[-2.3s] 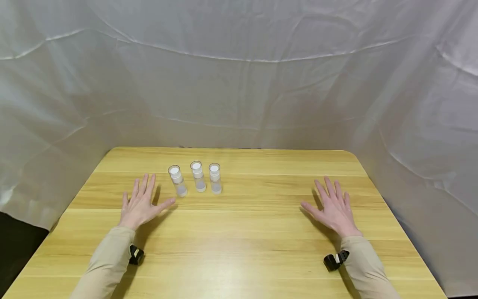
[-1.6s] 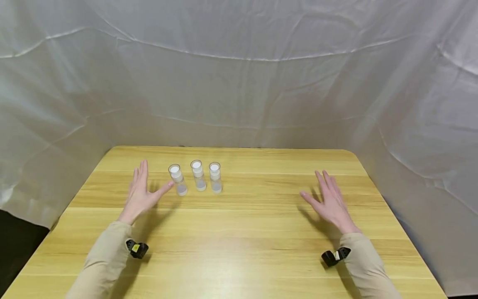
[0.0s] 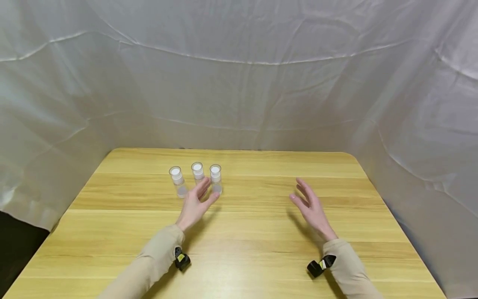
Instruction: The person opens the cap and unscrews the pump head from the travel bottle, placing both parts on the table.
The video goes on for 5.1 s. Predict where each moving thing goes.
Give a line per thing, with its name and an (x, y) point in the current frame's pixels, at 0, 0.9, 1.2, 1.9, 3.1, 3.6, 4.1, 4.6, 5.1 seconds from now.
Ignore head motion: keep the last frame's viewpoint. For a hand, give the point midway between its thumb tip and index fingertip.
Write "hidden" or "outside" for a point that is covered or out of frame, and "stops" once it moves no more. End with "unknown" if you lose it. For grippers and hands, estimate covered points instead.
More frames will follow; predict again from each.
clear travel bottle: (217, 186) (217, 187) (219, 187) (242, 211) (244, 214) stops
clear plastic cap: (215, 171) (216, 171) (219, 172) (242, 197) (245, 200) (245, 200) (245, 198) (275, 182) (289, 183)
white pump head: (216, 174) (216, 174) (219, 176) (242, 200) (245, 203) stops
left hand: (215, 185) (222, 185) (225, 186) (247, 210) (250, 214) stops
right hand: (296, 187) (291, 189) (289, 190) (276, 194) (247, 206) (246, 204) (247, 201) (273, 182) (289, 184)

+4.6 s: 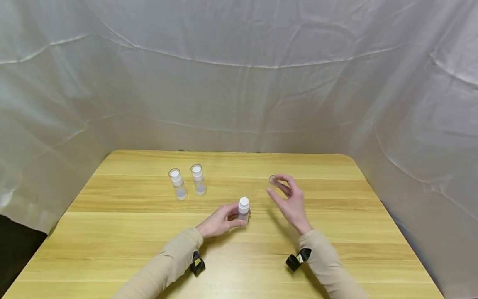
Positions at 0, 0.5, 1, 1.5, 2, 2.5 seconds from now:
clear plastic cap: (274, 184) (289, 185) (291, 185) stops
right hand: (272, 183) (288, 185) (291, 184) (293, 182) (293, 180) (275, 182)

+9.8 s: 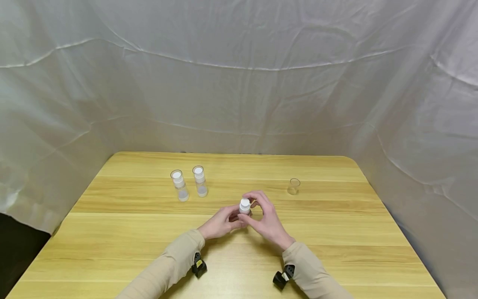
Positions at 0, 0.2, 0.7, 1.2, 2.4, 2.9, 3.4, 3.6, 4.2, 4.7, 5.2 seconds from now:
white pump head: (245, 206) (245, 206) (245, 205) (245, 205) (245, 205) (245, 205) (245, 205) (245, 205) (246, 205) (253, 194) (272, 191)
right hand: (242, 207) (243, 206) (243, 206) (242, 207) (242, 206) (243, 206) (242, 206) (242, 206) (242, 206) (254, 194) (272, 190)

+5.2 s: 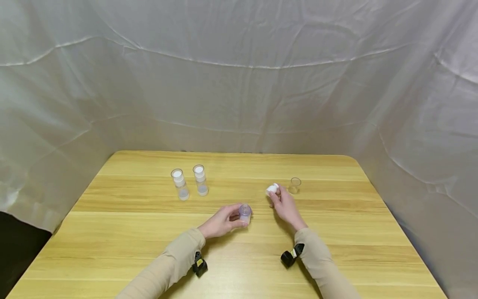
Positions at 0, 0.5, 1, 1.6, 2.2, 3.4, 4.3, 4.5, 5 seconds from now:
clear travel bottle: (245, 214) (245, 214) (245, 214) (245, 213) (245, 208) (241, 180) stops
left hand: (251, 217) (251, 217) (251, 217) (250, 217) (250, 210) (244, 178) (226, 166) (214, 166) (203, 170)
right hand: (272, 189) (275, 186) (275, 187) (278, 184) (275, 193) (263, 205) stops

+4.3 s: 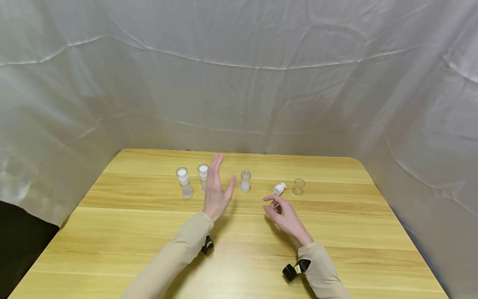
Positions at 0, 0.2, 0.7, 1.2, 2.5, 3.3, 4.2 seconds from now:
clear travel bottle: (204, 179) (204, 179) (204, 179) (205, 180) (234, 201) (248, 215) (248, 216)
clear plastic cap: (203, 170) (203, 170) (203, 170) (204, 170) (234, 191) (249, 206) hidden
left hand: (230, 166) (219, 165) (208, 169) (208, 177) (241, 202) (255, 219) (255, 218)
right hand: (266, 204) (265, 204) (265, 205) (264, 205) (264, 200) (249, 209) unknown

